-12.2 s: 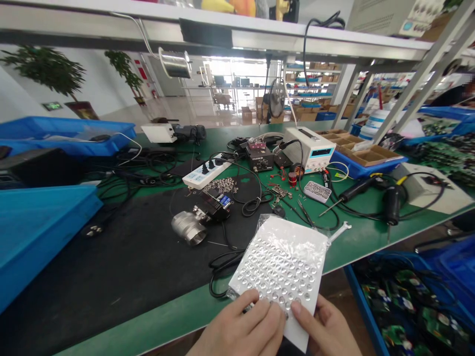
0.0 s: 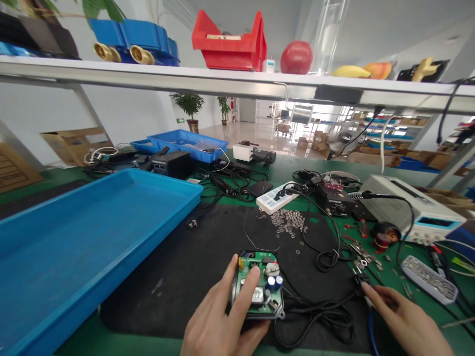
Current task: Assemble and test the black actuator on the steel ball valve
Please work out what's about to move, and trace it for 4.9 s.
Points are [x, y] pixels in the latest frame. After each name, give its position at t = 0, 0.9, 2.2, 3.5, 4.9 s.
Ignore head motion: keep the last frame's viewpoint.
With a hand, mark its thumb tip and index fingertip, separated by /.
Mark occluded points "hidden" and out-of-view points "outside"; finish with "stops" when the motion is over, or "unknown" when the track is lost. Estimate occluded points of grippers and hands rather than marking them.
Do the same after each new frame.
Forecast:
black actuator with green circuit board on steel ball valve: [259, 285] [257, 291] [244, 230] [247, 229] [251, 251]
black power plug with cord: [361, 284] [379, 248] [275, 194] [269, 199] [267, 199]
left hand: [258, 310]/[255, 271] [251, 313]/[257, 283] [252, 246]/[238, 210] [252, 249]/[242, 210] [243, 282]/[239, 228]
right hand: [365, 289]/[370, 293] [387, 244]/[383, 244] [272, 193]/[277, 193] [266, 201]/[272, 198] [265, 200]/[271, 198]

